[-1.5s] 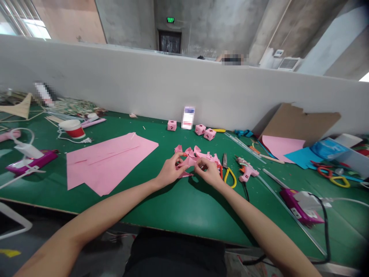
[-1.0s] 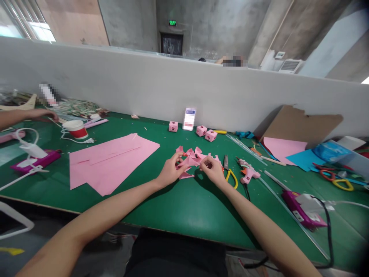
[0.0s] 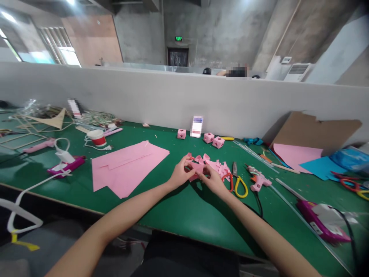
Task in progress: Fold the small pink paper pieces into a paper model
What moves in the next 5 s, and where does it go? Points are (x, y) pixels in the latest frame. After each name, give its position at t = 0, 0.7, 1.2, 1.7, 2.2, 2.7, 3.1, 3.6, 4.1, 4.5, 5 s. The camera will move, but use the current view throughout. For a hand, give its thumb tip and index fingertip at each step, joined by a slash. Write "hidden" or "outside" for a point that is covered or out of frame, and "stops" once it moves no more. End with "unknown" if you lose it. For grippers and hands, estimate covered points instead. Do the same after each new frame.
left hand: (196, 170)/(193, 160) (196, 170)/(192, 161) (197, 173)/(193, 164) (198, 174)/(194, 165) (195, 171)/(192, 163) (194, 169)/(191, 163) (194, 168)/(190, 162) (197, 169)/(192, 164) (197, 169)/(192, 165) (199, 171)/(196, 167) (195, 165)/(191, 162)
right hand: (197, 172)/(199, 171) (196, 173)/(197, 176) (198, 174)/(199, 177) (199, 176)/(202, 178) (201, 177)/(203, 179) (201, 176)/(203, 179) (201, 177)/(203, 178) (200, 174)/(202, 177) (201, 177)/(204, 180) (199, 172)/(200, 179) (198, 173)/(199, 178)

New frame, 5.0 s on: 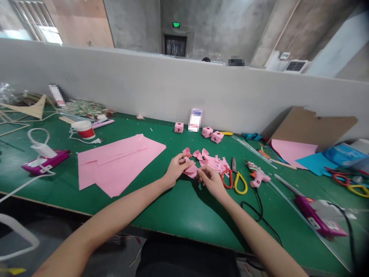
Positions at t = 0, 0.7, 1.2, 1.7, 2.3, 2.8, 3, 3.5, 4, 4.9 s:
small folded pink paper piece: (191, 170) (193, 170) (198, 165) (195, 165) (196, 169) (195, 167) (196, 167) (195, 167) (195, 165) (198, 165)
left hand: (195, 161)/(190, 158) (194, 160)/(191, 160) (199, 169)/(195, 158) (198, 166)/(194, 158) (196, 163)/(191, 158) (198, 166)/(192, 158) (197, 164)/(190, 157) (197, 165)/(191, 158) (196, 164)/(190, 157) (198, 168)/(193, 159)
right hand: (198, 169)/(198, 174) (197, 172)/(195, 167) (203, 167)/(202, 163) (196, 171)/(197, 164) (199, 167)/(198, 172) (199, 168)/(199, 176) (204, 163)/(199, 175) (200, 167)/(198, 169) (199, 169)/(198, 167) (199, 170)/(200, 172)

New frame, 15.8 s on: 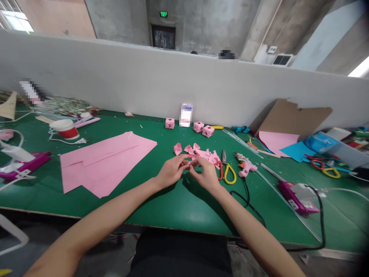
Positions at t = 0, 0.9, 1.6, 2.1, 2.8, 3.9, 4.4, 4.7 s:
left hand: (188, 166)/(191, 158) (187, 164)/(187, 153) (180, 154)/(178, 146) (187, 160)/(182, 149) (189, 163)/(184, 152) (188, 164)/(185, 152) (191, 167)/(188, 156) (188, 168)/(189, 157)
right hand: (191, 166)/(190, 166) (189, 165)/(188, 164) (199, 156)/(198, 158) (190, 164)/(189, 161) (189, 161)/(187, 162) (190, 165)/(188, 164) (192, 169)/(189, 161) (192, 166)/(190, 164)

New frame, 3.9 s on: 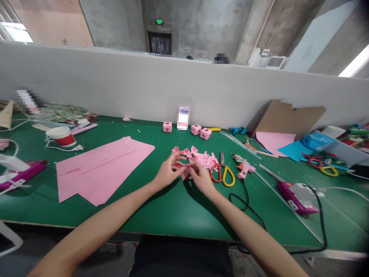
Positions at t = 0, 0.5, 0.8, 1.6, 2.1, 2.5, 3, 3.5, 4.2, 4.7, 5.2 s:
right hand: (188, 168)/(187, 168) (190, 172)/(188, 164) (190, 169)/(188, 168) (192, 161)/(189, 168) (189, 164)/(185, 164) (189, 164)/(186, 168) (185, 166)/(184, 168) (188, 164)/(189, 168) stops

